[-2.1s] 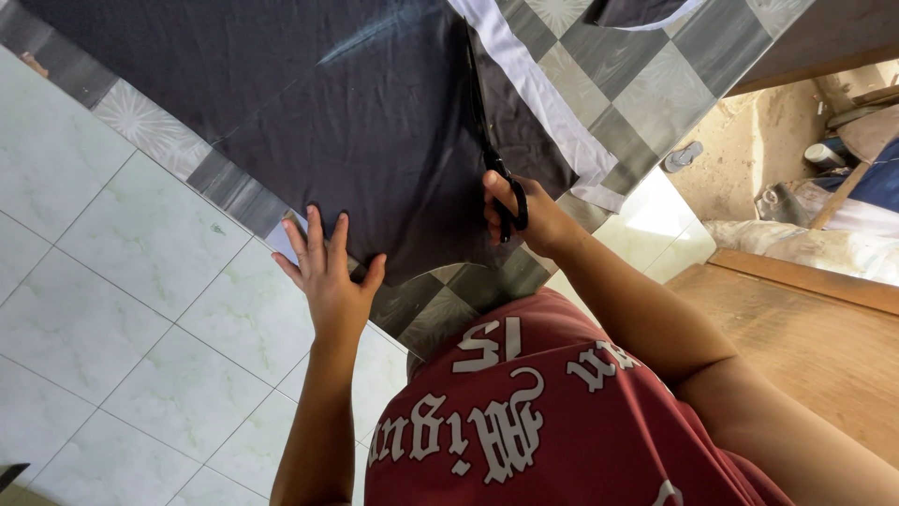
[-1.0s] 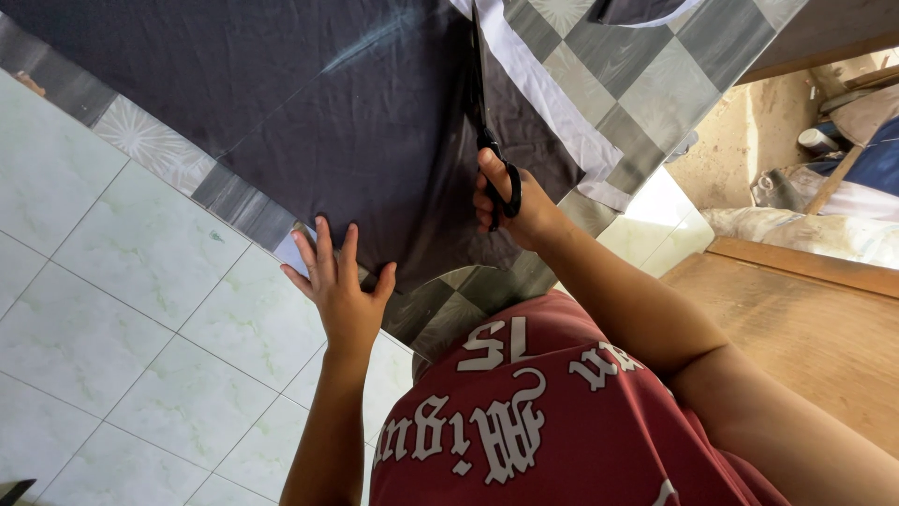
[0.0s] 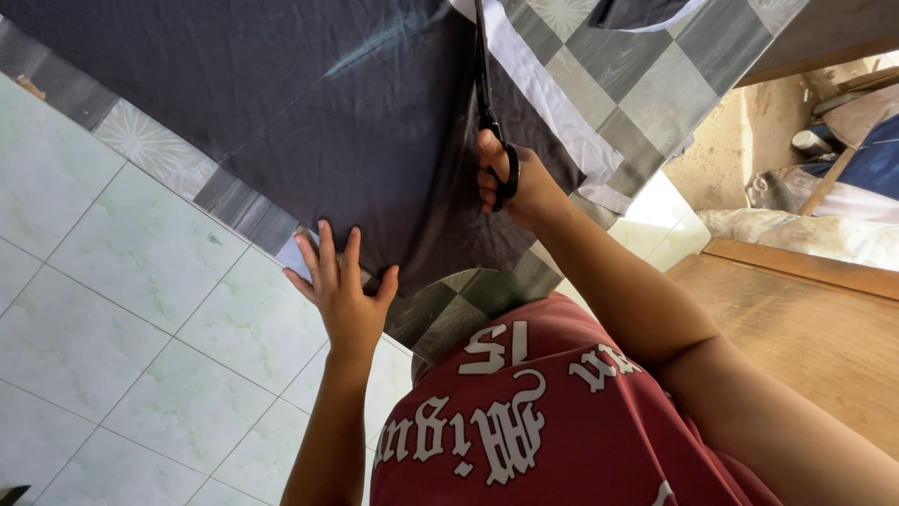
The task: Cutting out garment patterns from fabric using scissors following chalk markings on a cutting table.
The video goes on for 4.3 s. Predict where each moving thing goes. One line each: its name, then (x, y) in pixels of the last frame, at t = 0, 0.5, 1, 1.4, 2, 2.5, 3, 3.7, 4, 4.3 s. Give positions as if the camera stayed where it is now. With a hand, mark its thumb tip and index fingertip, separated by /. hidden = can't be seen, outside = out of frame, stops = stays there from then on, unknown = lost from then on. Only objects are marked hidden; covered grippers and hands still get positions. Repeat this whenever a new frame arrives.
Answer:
black-handled tailor scissors: (487, 121) (492, 81) (496, 66) (539, 41) (764, 5) outside outside (617, 49) (629, 24) (627, 36)
large dark gray fabric panel: (329, 115) (336, 116) (341, 119) (352, 124) (481, 112) (481, 112) (417, 151) (414, 170) (415, 179) (415, 179)
dark fabric offcut with long white border: (545, 119) (545, 119) (545, 119) (545, 119) (511, 91) outside outside stops
left hand: (400, 262)/(356, 231) (396, 263)/(358, 232) (395, 266)/(361, 234) (399, 269)/(367, 237) (584, 154)/(585, 138) outside (556, 237)/(551, 228) (514, 294)/(507, 287) (550, 303)/(545, 297) (482, 324)/(478, 319)
right hand: (482, 127)/(484, 165) (489, 88)/(485, 135) (507, 65)/(494, 119) (534, 38)/(533, 81) (759, 47)/(743, 82) (837, 5)/(809, 28) (644, 41)/(676, 12) (658, 102)/(681, 63) (644, 97)/(680, 66) (635, 106)/(669, 83)

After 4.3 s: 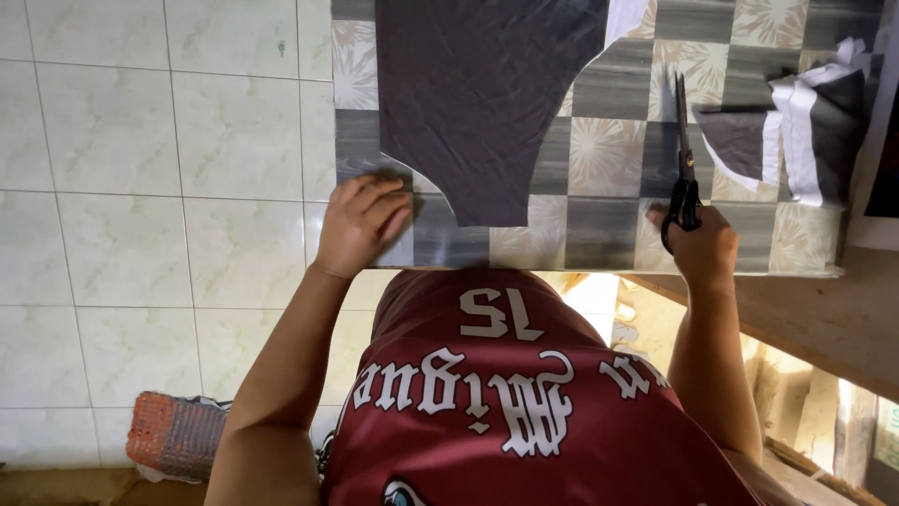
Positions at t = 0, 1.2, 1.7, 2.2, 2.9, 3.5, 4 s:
black-handled tailor scissors: (687, 163) (479, 299) (472, 307) (457, 292) (450, 278) (460, 278) (447, 255)
large dark gray fabric panel: (475, 82) (475, 82) (466, 111) (474, 104) (466, 99) stops
left hand: (409, 210)/(411, 202) (381, 186)/(380, 181) (378, 157)/(356, 148) (388, 148)/(379, 147) (401, 172)/(393, 161) (424, 177)/(413, 183) (424, 190)/(412, 189)
right hand: (648, 217)/(682, 224) (508, 335)/(501, 349) (499, 344)/(478, 349) (481, 327)/(460, 333) (468, 313)/(450, 322) (485, 311)/(466, 326) (458, 284)/(452, 299)

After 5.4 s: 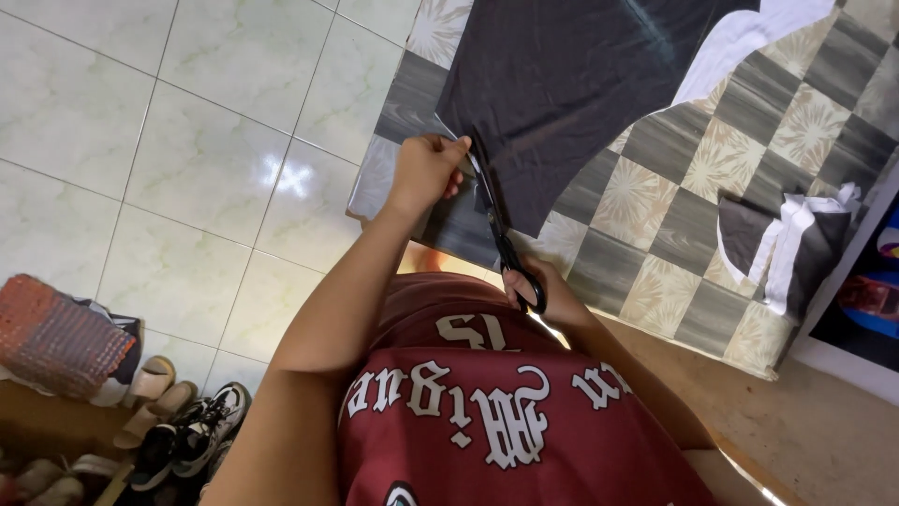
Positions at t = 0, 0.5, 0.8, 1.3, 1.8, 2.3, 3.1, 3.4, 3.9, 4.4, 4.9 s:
black-handled tailor scissors: (494, 222) (502, 209) (499, 197) (498, 200) (488, 166) (491, 164) (478, 138) (517, 128) (756, 260) (612, 255) (655, 208)
large dark gray fabric panel: (569, 77) (579, 68) (578, 62) (575, 57) (578, 44) (577, 45) (580, 47) (581, 40) (574, 47) (582, 27) outside
thin dark fabric trimming: hidden hidden hidden hidden (455, 132) (454, 132) (450, 130) (466, 172) (681, 262) hidden hidden
left hand: (464, 142)/(463, 157) (465, 145)/(463, 153) (465, 146)/(464, 154) (464, 148)/(462, 154) (464, 146)/(462, 154) (465, 148)/(462, 155) (457, 157)/(454, 161) (463, 195)/(461, 191) (492, 241)/(505, 230) (498, 217)/(490, 214) (597, 160)/(599, 144)
right hand: (503, 267)/(507, 289) (507, 244)/(506, 266) (509, 234)/(506, 257) (505, 238)/(510, 263) (502, 206)/(502, 232) (501, 206)/(509, 227) (494, 186)/(508, 206) (500, 207)/(515, 205) (709, 259)/(714, 267) (595, 276)/(587, 286) (651, 225)/(617, 251)

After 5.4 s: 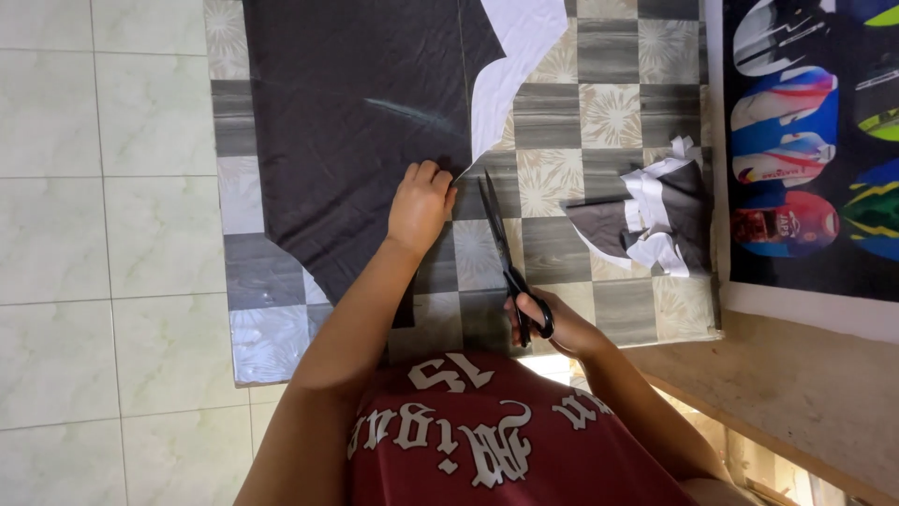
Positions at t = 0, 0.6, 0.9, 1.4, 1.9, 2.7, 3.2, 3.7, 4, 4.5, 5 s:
black-handled tailor scissors: (510, 270) (490, 220) (487, 210) (491, 222) (492, 209) (485, 191) (479, 157) (480, 156) (474, 130) (476, 126) (473, 96)
large dark gray fabric panel: (362, 126) (360, 127) (360, 125) (362, 127) (359, 125) (358, 114) (355, 108) (354, 105) (355, 105) (355, 101) (355, 95)
left hand: (451, 191)/(443, 182) (446, 179)/(443, 182) (448, 179)/(445, 182) (450, 181)/(447, 180) (461, 162)/(458, 156) (461, 157)/(461, 155) stops
right hand: (509, 288)/(508, 313) (491, 237)/(493, 262) (491, 228)/(492, 253) (483, 238)/(491, 262) (494, 230)/(496, 258) (481, 213)/(487, 240) (481, 177)/(479, 210) (479, 176)/(484, 206) (476, 145)/(476, 184) (476, 145)/(482, 178) (472, 111)/(478, 151)

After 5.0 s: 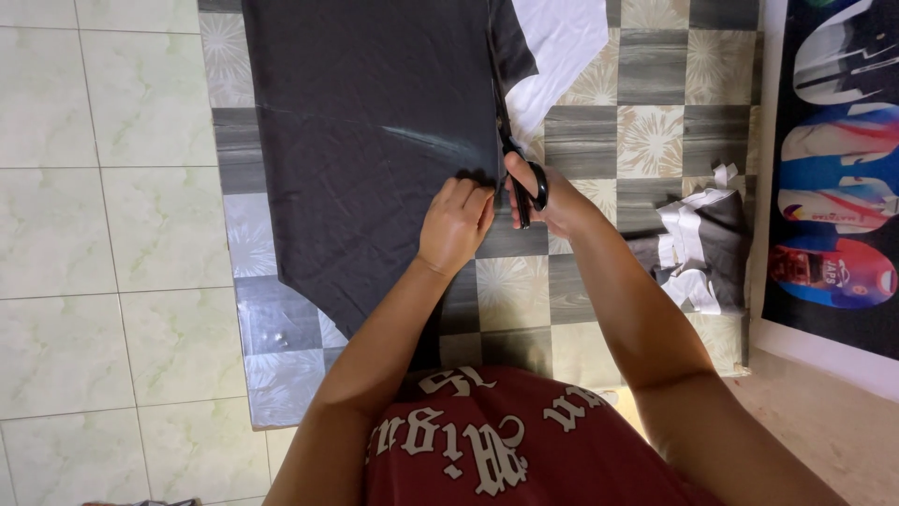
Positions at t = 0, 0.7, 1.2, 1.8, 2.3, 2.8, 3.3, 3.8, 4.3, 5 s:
black-handled tailor scissors: (504, 132) (502, 102) (500, 93) (498, 80) (491, 26) (489, 24) (488, 10) (540, 87) (495, 145) (271, 257)
left hand: (488, 196)/(490, 194) (488, 196)/(489, 194) (487, 195)/(488, 194) (487, 194)/(488, 193) (488, 195)/(488, 196) (488, 194)/(487, 196) (487, 193)/(488, 195) (491, 200)/(483, 191) (402, 325)/(396, 280) outside
right hand: (504, 152)/(506, 188) (503, 119)/(501, 160) (500, 105)/(504, 148) (489, 94)/(501, 129) (485, 39)/(491, 96) (478, 36)/(489, 87) (474, 21)/(488, 72) (514, 128)/(547, 147) (494, 215)/(528, 189) (262, 327)/(307, 305)

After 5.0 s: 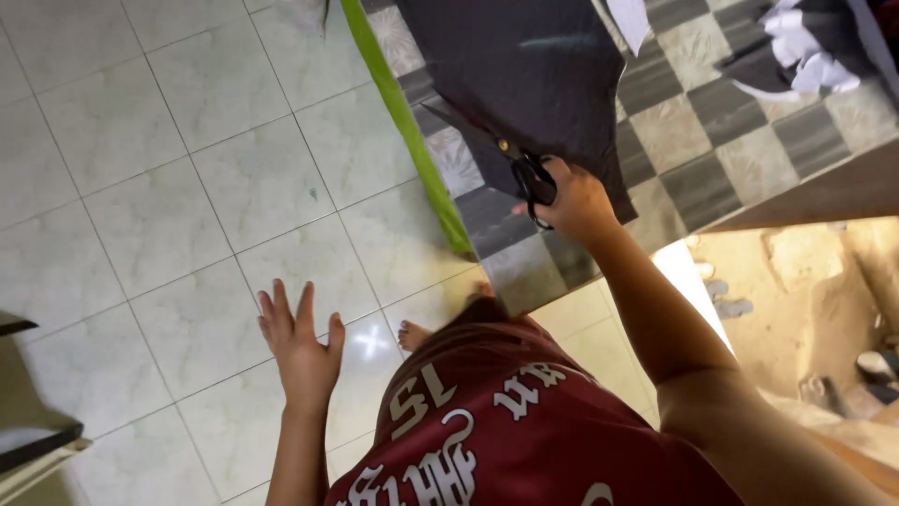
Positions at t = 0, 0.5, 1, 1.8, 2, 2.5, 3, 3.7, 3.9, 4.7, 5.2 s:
black-handled tailor scissors: (506, 148) (513, 67) outside outside outside outside outside outside outside outside outside
large dark gray fabric panel: (520, 77) (520, 77) (520, 77) (520, 77) (520, 77) outside outside outside stops
left hand: (339, 319)/(314, 286) (282, 209)/(265, 168) (288, 30)/outside outside outside outside outside outside outside outside outside
right hand: (514, 210)/(543, 177) (498, 136)/(539, 104) (485, 42)/(521, 46) outside outside outside outside outside outside outside outside

